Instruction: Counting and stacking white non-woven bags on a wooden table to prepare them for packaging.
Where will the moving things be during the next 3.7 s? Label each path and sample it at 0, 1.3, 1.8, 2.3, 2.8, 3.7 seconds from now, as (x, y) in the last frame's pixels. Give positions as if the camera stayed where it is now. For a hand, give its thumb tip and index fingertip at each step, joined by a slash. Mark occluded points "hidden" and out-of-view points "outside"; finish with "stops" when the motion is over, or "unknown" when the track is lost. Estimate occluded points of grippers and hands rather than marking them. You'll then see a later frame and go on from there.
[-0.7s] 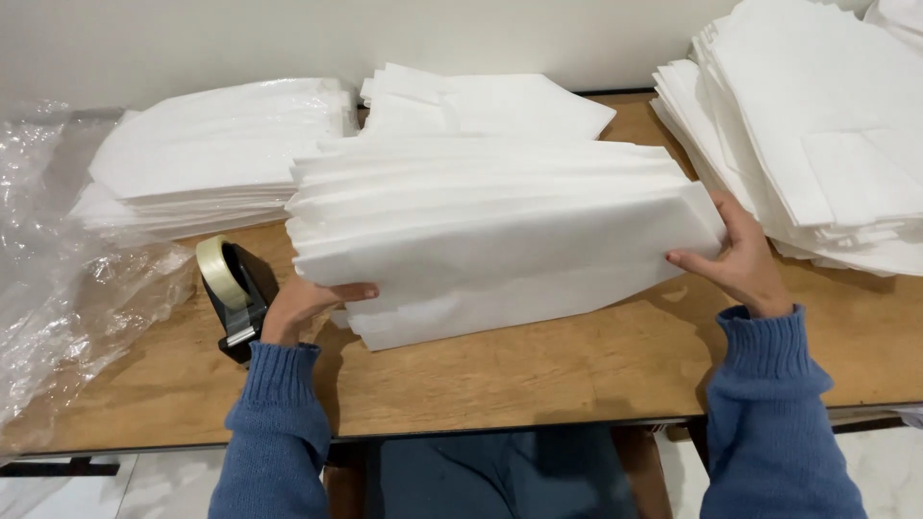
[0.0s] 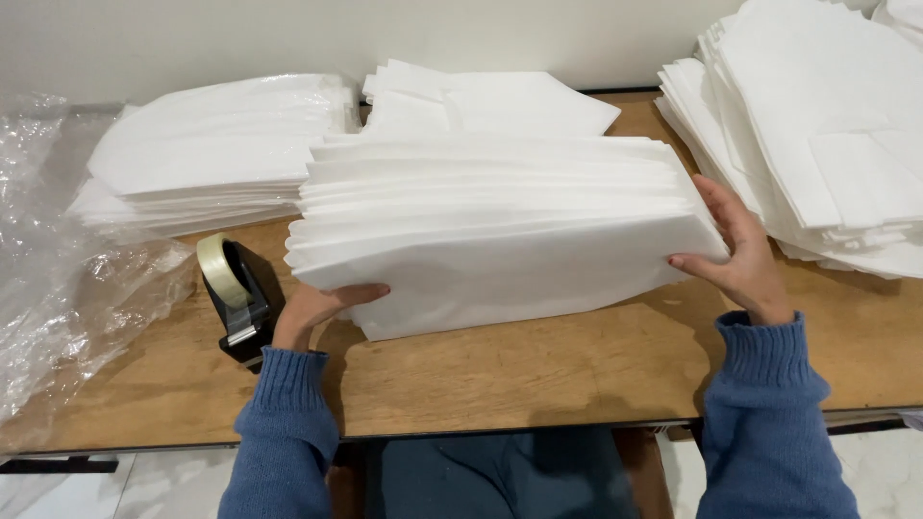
stack of white non-woven bags: (502, 234) (515, 240) (516, 271) (510, 263) (462, 90) (481, 100)
left hand: (388, 290)/(369, 249) (409, 269)/(391, 231) (435, 275)/(419, 274) (406, 229)/(417, 250) (420, 289)/(455, 297) (450, 136)/(416, 172)
right hand: (666, 257)/(687, 181) (684, 217)/(714, 179) (503, 387)/(493, 309) (496, 331)/(461, 309) outside (520, 137)/(537, 155)

